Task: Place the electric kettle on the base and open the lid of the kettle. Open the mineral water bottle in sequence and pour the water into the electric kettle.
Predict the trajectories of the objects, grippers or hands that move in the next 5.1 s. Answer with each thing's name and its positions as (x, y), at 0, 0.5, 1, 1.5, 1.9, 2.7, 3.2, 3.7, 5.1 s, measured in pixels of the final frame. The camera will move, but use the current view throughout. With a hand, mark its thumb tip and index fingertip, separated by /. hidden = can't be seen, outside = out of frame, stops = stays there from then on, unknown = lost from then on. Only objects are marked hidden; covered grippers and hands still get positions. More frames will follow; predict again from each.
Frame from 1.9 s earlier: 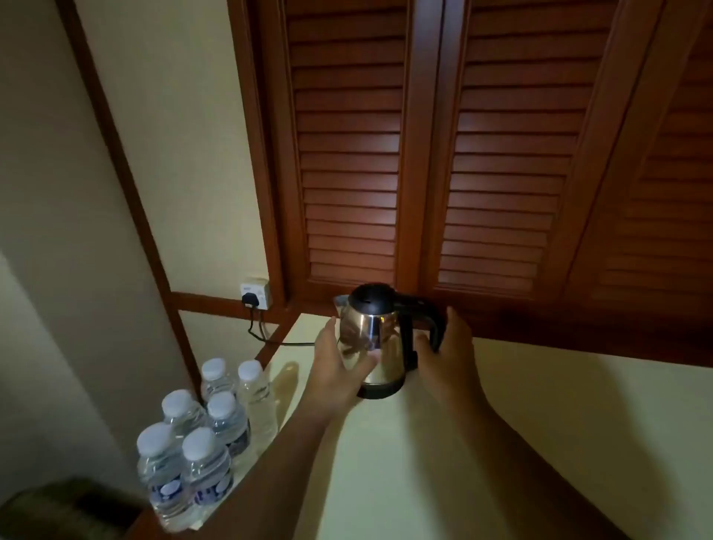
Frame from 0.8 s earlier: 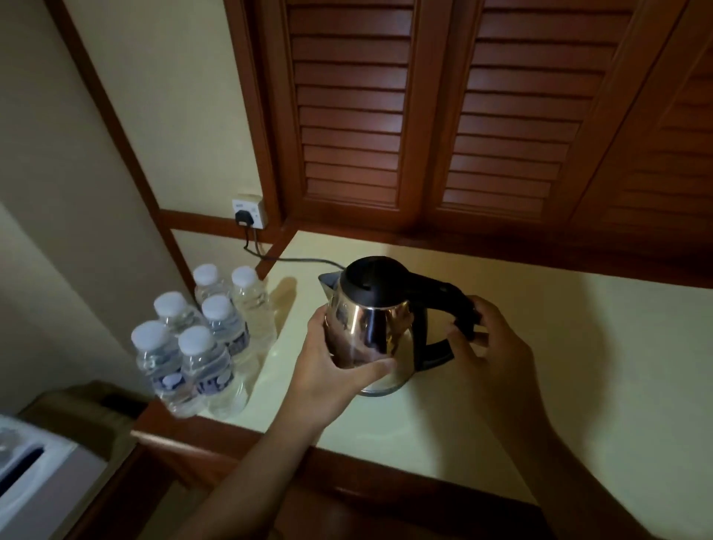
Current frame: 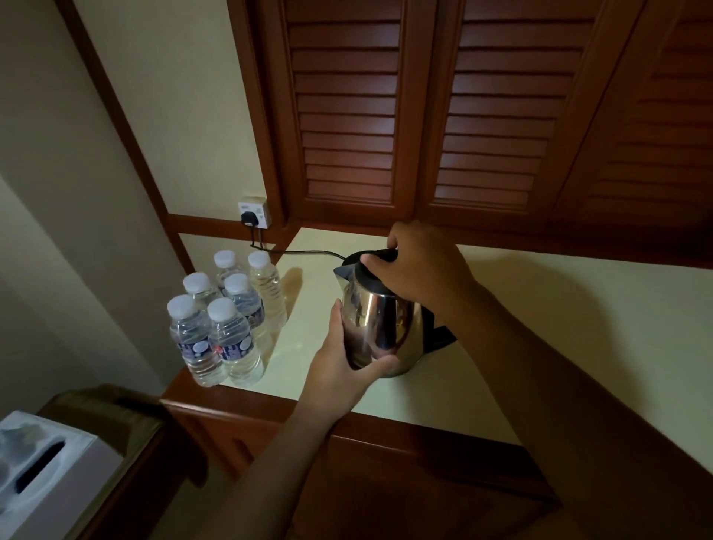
small clear water bottle with blue label: (236, 345) (236, 345) (236, 345) (236, 345) (236, 345) (268, 359) (354, 370) (373, 362) (337, 243)
white bottle cap: (222, 308) (222, 308) (222, 308) (222, 308) (222, 308) (254, 321) (350, 327) (411, 318) (426, 372)
left hand: (401, 361)/(347, 296) (397, 360)/(344, 295) (380, 354)/(358, 329) (347, 365)/(329, 324) (211, 381)/(208, 355) (277, 385)/(247, 343) (353, 399)/(353, 351) (366, 391)/(371, 345) (309, 260)/(345, 213)
right hand: (365, 254)/(391, 253) (452, 222)/(438, 228) (422, 350)/(424, 327) (382, 364)/(387, 332) (219, 329)/(225, 300) (226, 335)/(246, 326) (316, 348)/(332, 327) (415, 337)/(387, 306) (407, 385)/(453, 346)

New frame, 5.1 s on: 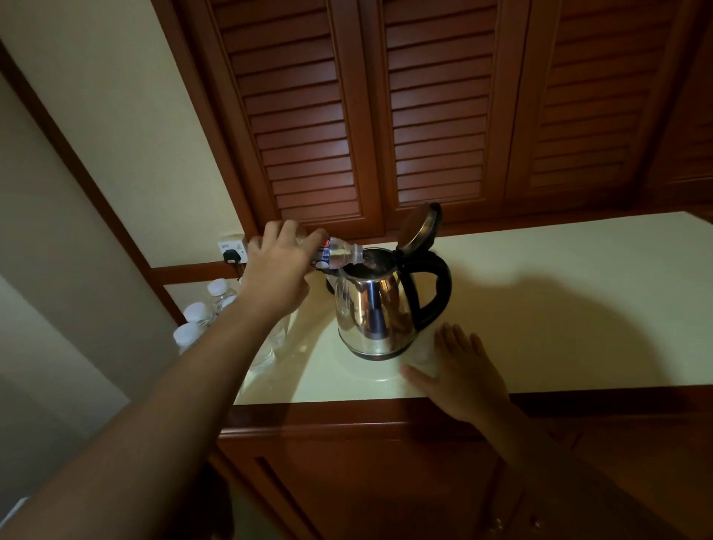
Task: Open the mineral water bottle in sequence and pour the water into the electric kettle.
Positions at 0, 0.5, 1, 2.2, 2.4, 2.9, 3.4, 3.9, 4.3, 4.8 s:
small clear water bottle with blue label: (317, 253) (327, 243) (331, 241) (330, 379) (332, 418) (325, 462) (423, 410) (608, 274) (711, 217) outside
white bottle cap: (420, 350) (420, 350) (420, 350) (404, 364) (387, 390) (377, 428) (534, 314) (640, 237) outside outside
left hand: (295, 270)/(318, 223) (294, 268)/(326, 221) (299, 264)/(331, 218) (336, 394)/(324, 354) (332, 438)/(329, 391) (315, 456)/(338, 442) (414, 389)/(437, 425) (614, 310)/(583, 265) (682, 266)/(657, 230) (712, 217)/(691, 204)
right hand: (406, 364)/(440, 323) (407, 365)/(441, 324) (408, 364)/(440, 324) (400, 377)/(399, 352) (387, 406)/(384, 372) (384, 442)/(369, 404) (461, 345)/(489, 384) (614, 242)/(627, 266) outside/(700, 183) outside

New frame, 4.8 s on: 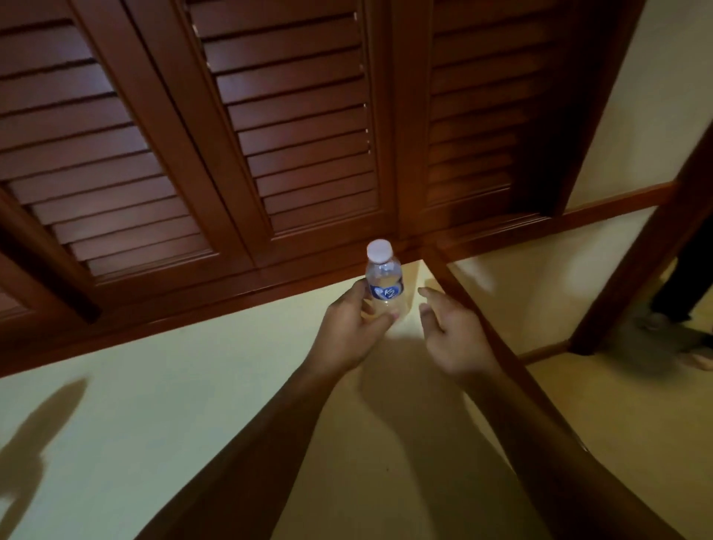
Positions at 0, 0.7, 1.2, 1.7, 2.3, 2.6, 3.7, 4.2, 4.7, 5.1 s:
small clear water bottle with blue label: (385, 285) (412, 241) stops
white bottle cap: (380, 251) (414, 209) (413, 209) hidden hidden hidden hidden hidden hidden hidden
left hand: (396, 310)/(384, 284) (418, 267)/(408, 257) (368, 309)/(365, 283) outside outside outside outside outside outside outside
right hand: (423, 304)/(418, 291) (422, 313)/(427, 295) (388, 326)/(394, 301) outside/(60, 538) outside outside unknown

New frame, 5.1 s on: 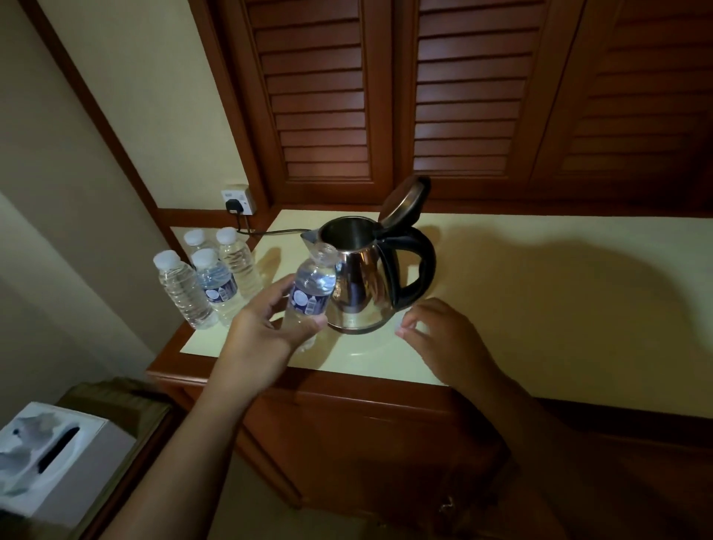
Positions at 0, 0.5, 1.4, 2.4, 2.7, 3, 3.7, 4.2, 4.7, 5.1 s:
small clear water bottle with blue label: (309, 297) (289, 254) (299, 210) (307, 203) (294, 223) (323, 303) (403, 348) (610, 292) outside outside
white bottle cap: (404, 331) (402, 333) (402, 333) (402, 333) (406, 330) (406, 319) (451, 327) (661, 264) outside outside
left hand: (324, 318)/(312, 271) (295, 272)/(286, 229) (268, 237)/(305, 185) (276, 235)/(317, 181) (292, 241)/(289, 187) (330, 318)/(319, 287) (392, 348)/(403, 334) (582, 282)/(598, 317) outside outside
right hand: (400, 330)/(408, 334) (386, 347)/(421, 304) (387, 345)/(419, 300) (395, 337)/(415, 305) (400, 335)/(404, 321) (403, 330)/(402, 310) (452, 342)/(442, 315) (644, 241)/(639, 276) outside outside

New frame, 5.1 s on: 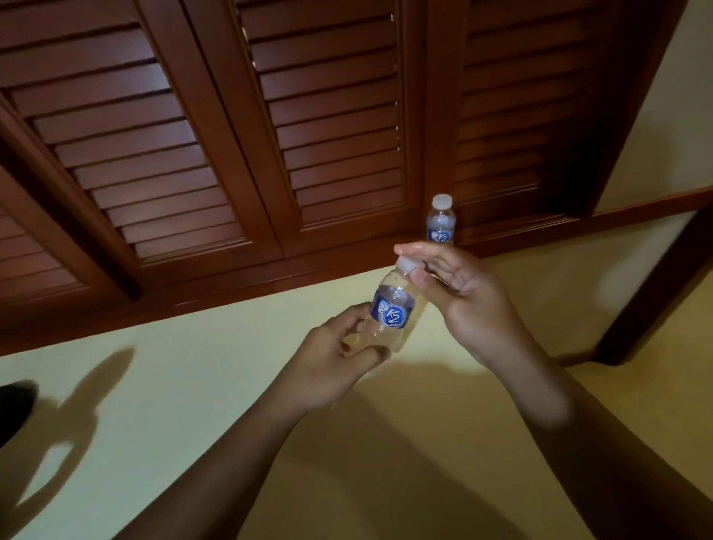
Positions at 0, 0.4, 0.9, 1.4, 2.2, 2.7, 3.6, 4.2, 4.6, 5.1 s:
small clear water bottle with blue label: (390, 311) (403, 257) (409, 246) (415, 248) stops
white bottle cap: (410, 264) (404, 218) (411, 213) (410, 208) hidden hidden hidden hidden hidden hidden
left hand: (384, 348)/(389, 306) (412, 280)/(406, 258) (417, 268)/(410, 250) (368, 302)/(368, 273) outside outside outside outside outside outside
right hand: (412, 273)/(405, 252) (440, 281)/(442, 268) (436, 292)/(440, 284) (393, 309)/(391, 293) outside outside outside outside outside outside

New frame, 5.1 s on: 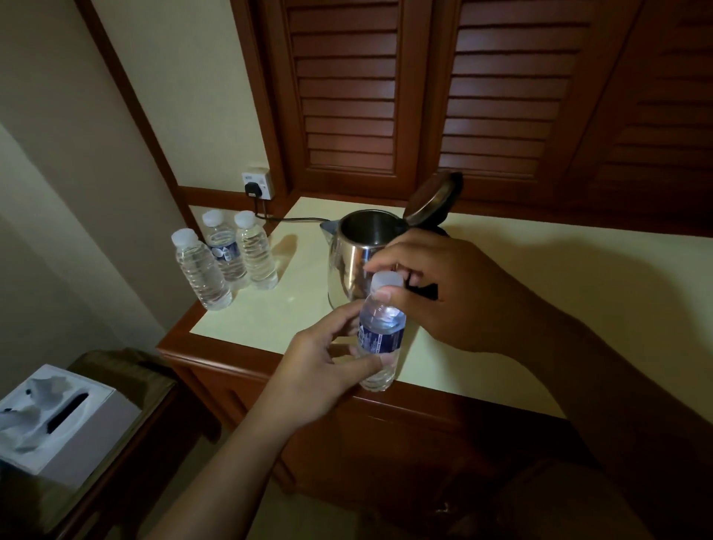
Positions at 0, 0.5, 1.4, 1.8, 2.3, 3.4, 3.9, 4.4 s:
small clear water bottle with blue label: (380, 334) (359, 333) (315, 222) (318, 196) (322, 198) (330, 203) (352, 331) (378, 361)
white bottle cap: (387, 282) (431, 326) (421, 334) (421, 334) (421, 334) (416, 340) (419, 339) (442, 357)
left hand: (386, 360)/(378, 303) (368, 355)/(357, 304) (315, 242)/(314, 189) (295, 224)/(330, 169) (286, 228)/(333, 177) (306, 231)/(342, 169) (355, 346)/(357, 305) (374, 371)/(389, 334)
right hand: (383, 285)/(368, 265) (428, 330)/(424, 321) (404, 355)/(438, 309) (407, 353)/(437, 307) (406, 353)/(436, 310) (417, 351)/(420, 335) (421, 356)/(431, 338) (449, 367)/(442, 344)

